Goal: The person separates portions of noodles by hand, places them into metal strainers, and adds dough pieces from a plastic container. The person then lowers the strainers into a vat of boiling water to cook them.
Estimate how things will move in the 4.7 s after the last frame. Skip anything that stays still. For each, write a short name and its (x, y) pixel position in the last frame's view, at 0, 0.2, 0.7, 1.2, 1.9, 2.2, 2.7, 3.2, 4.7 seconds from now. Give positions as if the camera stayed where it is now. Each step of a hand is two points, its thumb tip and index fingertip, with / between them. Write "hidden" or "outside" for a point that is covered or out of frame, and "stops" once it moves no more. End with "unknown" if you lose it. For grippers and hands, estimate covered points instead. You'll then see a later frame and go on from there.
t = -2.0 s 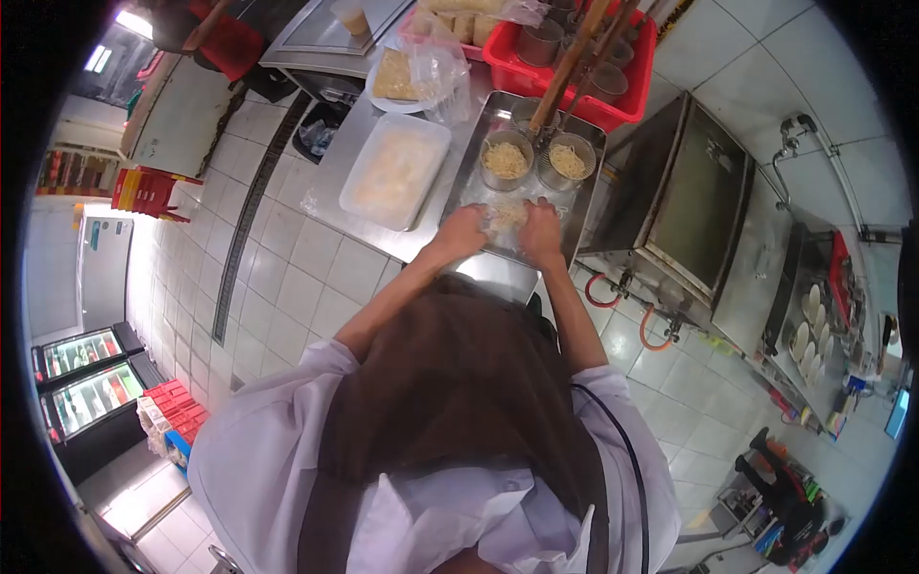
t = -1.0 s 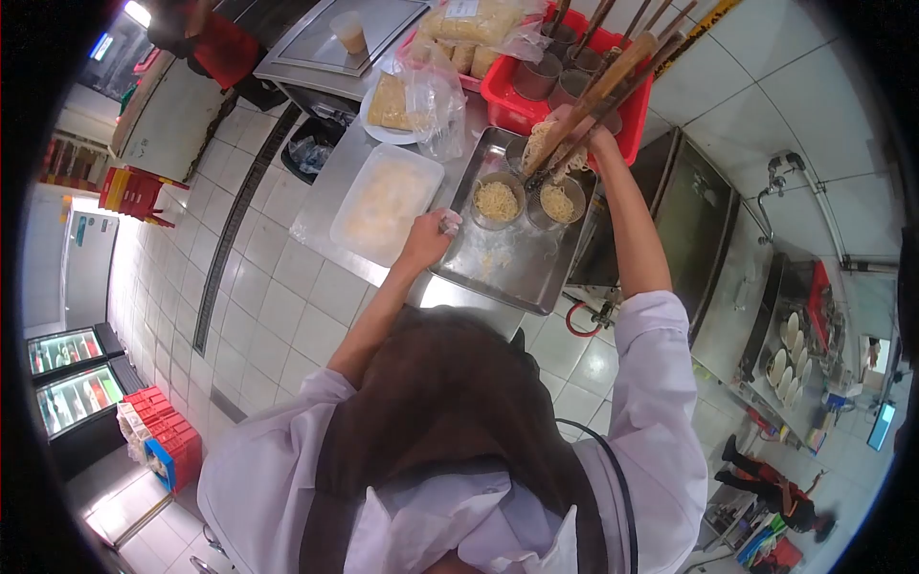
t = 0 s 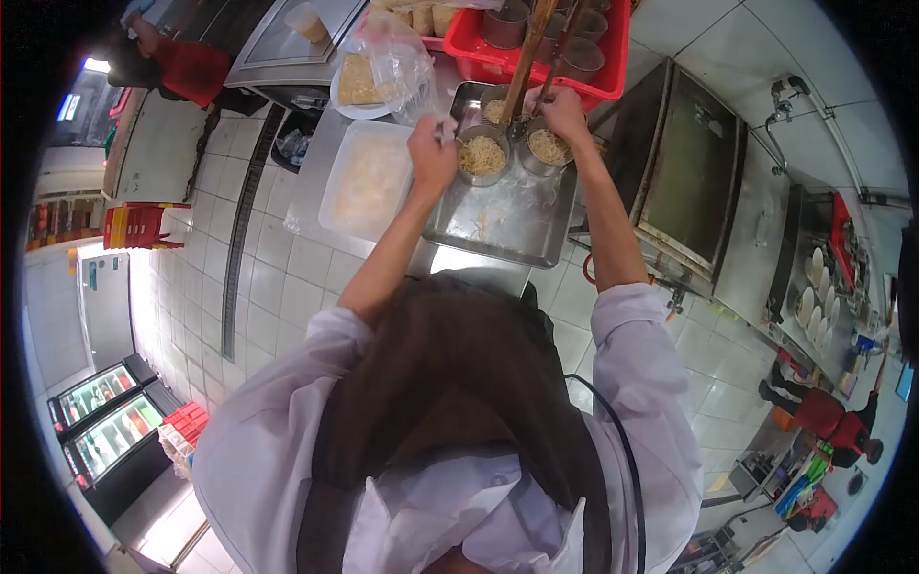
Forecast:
translucent plastic lid: (368, 179) (368, 179) (368, 179) (368, 179) (368, 179) (359, 178) (328, 177) (277, 164) (287, 156)
floured yellow dough pieces: hidden hidden hidden hidden hidden hidden hidden (374, 186) (546, 140)
left hand: (447, 132)/(452, 121) (464, 209)/(474, 195) (482, 222)/(495, 217) (498, 210)/(503, 196) (394, 226)/(376, 195) (370, 226)/(363, 210) (312, 219)/(307, 210) (236, 194)/(234, 191) (238, 178)/(234, 181)
right hand: (537, 107)/(532, 102) (560, 120)/(559, 107) (532, 218)/(543, 190) (510, 218)/(509, 198) (573, 126)/(564, 111) (496, 170)/(493, 164) (384, 193)/(383, 185) (377, 180)/(386, 172) (547, 148)/(551, 141)

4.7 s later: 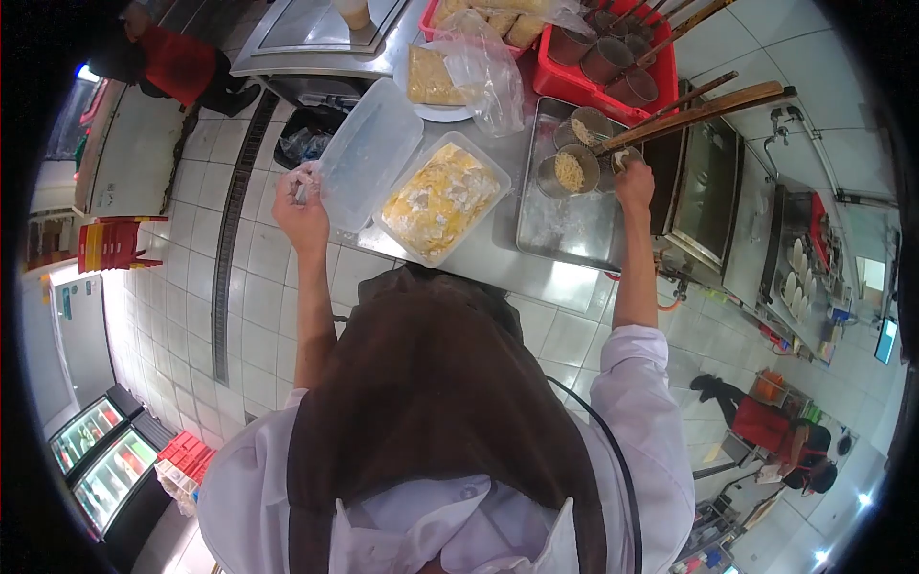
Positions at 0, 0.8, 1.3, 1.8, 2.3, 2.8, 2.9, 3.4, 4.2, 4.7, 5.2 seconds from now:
translucent plastic lid: (368, 154) (366, 157) (368, 160) (367, 155) (372, 162) (386, 152) (382, 156) (389, 161) (390, 172) (382, 181) (385, 186)
floured yellow dough pieces: hidden hidden hidden hidden hidden hidden hidden hidden (456, 174) (439, 147) (461, 172)
left hand: (315, 176)/(311, 179) (314, 176)/(310, 180) (315, 174)/(310, 179) (314, 173)/(311, 179) (317, 177)/(316, 186) (342, 161)/(340, 166) (340, 164)/(339, 169) (357, 171)/(356, 175) (343, 197)/(339, 204) (335, 208)/(331, 213) (330, 215)/(327, 221)
right hand: (625, 170)/(626, 164) (621, 162)/(625, 150) (623, 165)/(621, 154) (462, 193)/(460, 180) (443, 204)/(429, 201) (448, 214)/(440, 210) (446, 212)/(439, 210) (437, 211)/(436, 210) (453, 158)/(451, 155) (450, 106)/(449, 110) (468, 137)/(462, 145)

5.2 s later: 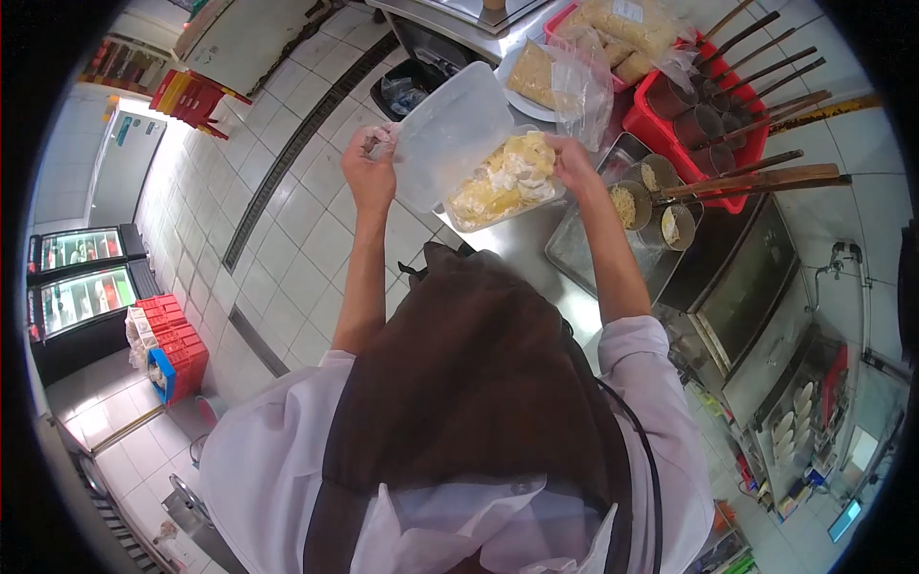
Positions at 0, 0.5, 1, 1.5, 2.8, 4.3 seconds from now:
translucent plastic lid: (451, 136) (443, 163) (460, 162) stops
floured yellow dough pieces: (524, 161) (510, 171) (523, 180) (525, 174) (623, 223) (655, 175)
left hand: (392, 137)/(388, 139) (393, 187)/(389, 184) (439, 178)/(435, 157) (509, 178)/(505, 161) (526, 153)/(524, 132) (427, 149)/(422, 141)
right hand: (543, 133)/(535, 138) (537, 189)/(528, 166) (552, 191)/(544, 188) (543, 169)/(528, 158) (648, 212)/(643, 200) (663, 170)/(657, 161)

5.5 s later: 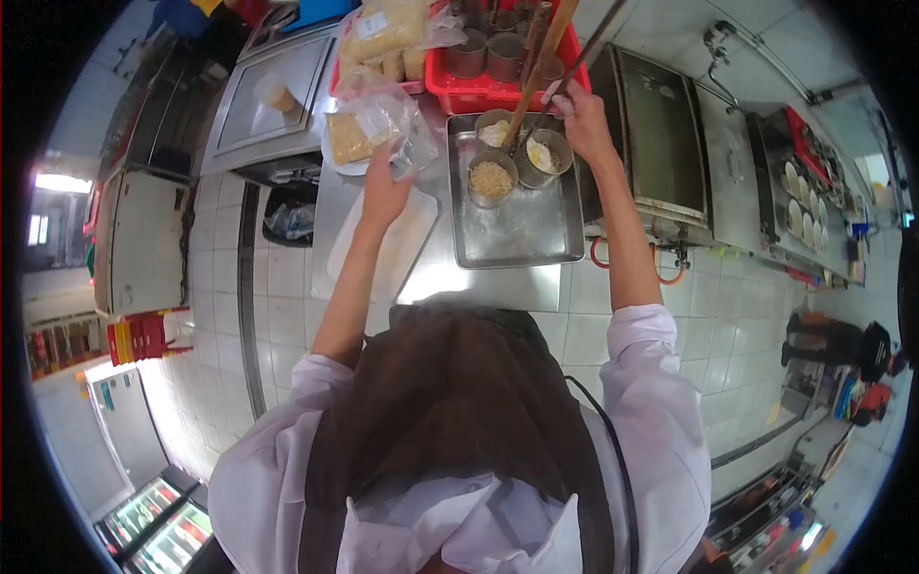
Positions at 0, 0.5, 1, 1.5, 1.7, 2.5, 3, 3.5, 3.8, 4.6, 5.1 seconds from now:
wood-handled metal noodle strainer: (491, 178) (499, 180) (521, 178) (511, 193) (502, 191) (497, 184) stops
wood-handled metal noodle strainer: (543, 156) (626, 162) (593, 146) (731, 118) (723, 142) (744, 159) (757, 170) (742, 175) (732, 169) (744, 154) (745, 151)
wood-handled metal noodle strainer: (495, 131) (504, 131) (514, 131) (662, 125) (668, 144) (696, 142) (712, 144) (695, 146) (688, 151) (702, 134) (702, 130)
floured yellow dough pieces: (540, 155) (614, 157) (564, 151) (715, 111) (712, 138) (729, 157) (730, 158) (717, 164) (714, 163) (731, 147) (731, 145)
floured yellow dough pieces: (494, 133) (565, 125) (637, 122) (702, 126) (696, 142) (734, 144) (732, 148) (730, 151) (729, 152) (741, 134) (742, 131)
left hand: (415, 171)/(400, 139) (557, 81)/(551, 59) (522, 97)/(518, 101) (521, 96)/(521, 110) (497, 94)/(500, 102) (694, 176)/(685, 162) (693, 146)/(689, 142) (708, 152)/(711, 147) (653, 142)/(658, 136) (677, 155)/(663, 153) (681, 150)/(676, 147)
right hand: (560, 96)/(554, 90) (643, 55)/(637, 55) (556, 56)/(555, 55) (762, 36)/(758, 51) (741, 79)/(738, 85) (775, 100)/(772, 106) (789, 104)/(785, 112) (771, 110)/(772, 113) (764, 105)/(759, 110) (794, 86)/(791, 92) (793, 89)/(789, 95)

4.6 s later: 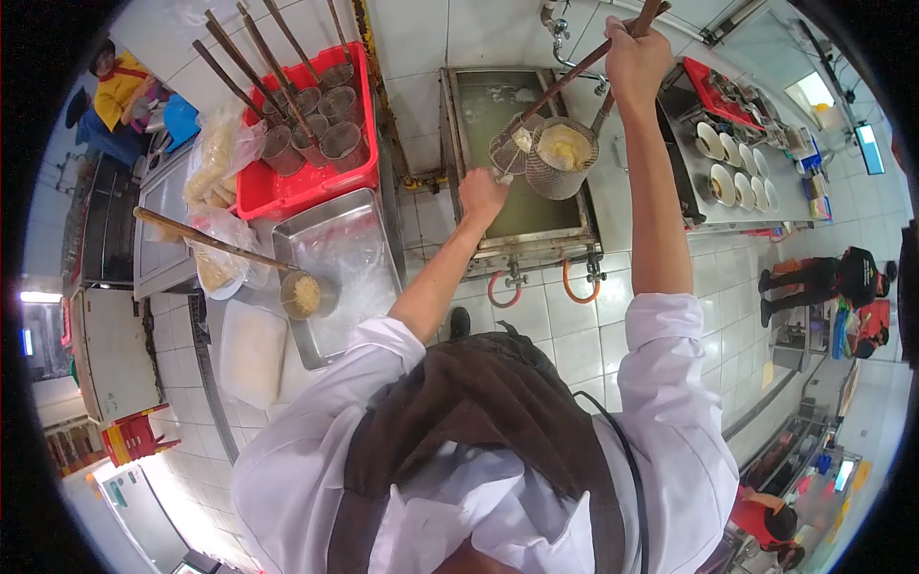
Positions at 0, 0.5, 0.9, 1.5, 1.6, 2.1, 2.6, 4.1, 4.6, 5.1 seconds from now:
wood-handled metal noodle strainer: (560, 158) (559, 154) (557, 167) (551, 184) (547, 185) (549, 168) (548, 157) (552, 212) (544, 218) (550, 221)
wood-handled metal noodle strainer: (515, 149) (514, 144) (511, 157) (497, 188) (497, 187) hidden hidden (510, 207) (501, 209) (501, 209)
floured yellow dough pieces: (563, 148) (562, 146) (558, 163) (549, 178) (546, 179) (544, 164) (541, 162) (544, 213) stops
floured yellow dough pieces: (523, 141) (523, 137) (520, 152) hidden hidden hidden hidden hidden (500, 211) (500, 211)
left hand: (510, 181)/(492, 185) (503, 177)/(498, 175) (506, 131)/(506, 125) (530, 163)/(529, 155) (521, 159)/(519, 152) (528, 131)/(528, 124) (506, 137)/(525, 124) (536, 187)/(530, 187) (333, 277)/(287, 280) (228, 238)/(247, 233)
right hand: (610, 21)/(613, 33) (610, 26)/(610, 38) (597, 48)/(598, 62) (574, 53)/(577, 69) (569, 57)/(572, 73) (563, 56)/(570, 69) (561, 57)/(565, 64) (604, 152)/(597, 159) (631, 178)/(616, 183) (611, 181)/(629, 187)

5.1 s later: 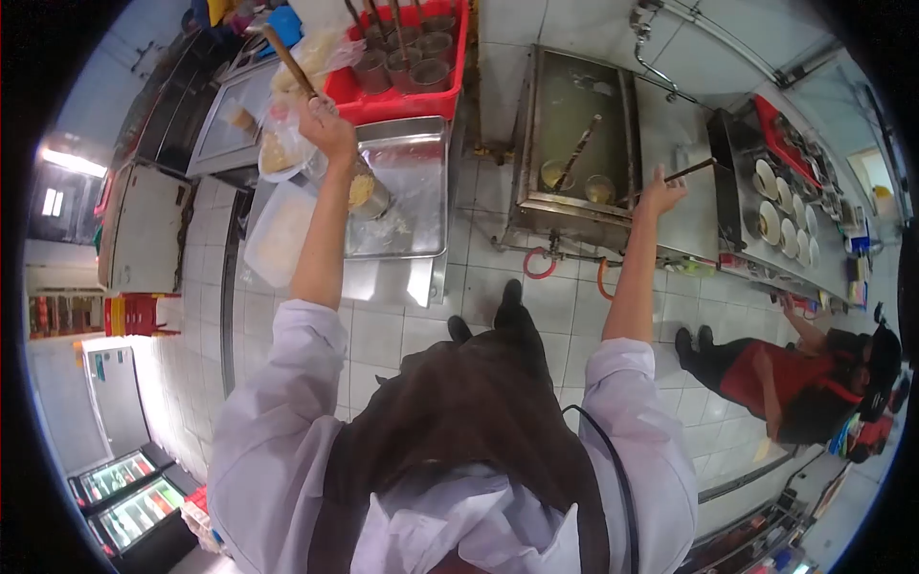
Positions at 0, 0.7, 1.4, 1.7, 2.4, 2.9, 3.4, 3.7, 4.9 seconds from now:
wood-handled metal noodle strainer: (365, 195) (457, 99) (545, 85) (566, 90) (598, 93) (575, 117) (558, 128) stops
wood-handled metal noodle strainer: (599, 189) (616, 181) (638, 170) (638, 170) (638, 170) (638, 170) (638, 170) (638, 170) hidden
left hand: (316, 92)/(332, 96) (484, 78)/(474, 86) (592, 51)/(578, 45) (607, 33)/(585, 35) (632, 29)/(630, 40) (614, 74)/(599, 78) (587, 78)/(575, 86) (566, 39)/(565, 30) (809, 223)/(809, 225)
right hand: (661, 164)/(677, 177) (498, 74)/(483, 74) (575, 56)/(580, 54) (590, 51)/(595, 55) (621, 104)/(618, 94) (653, 232)/(654, 232) (661, 338)/(661, 337) (686, 363)/(684, 361) (765, 352)/(762, 352)

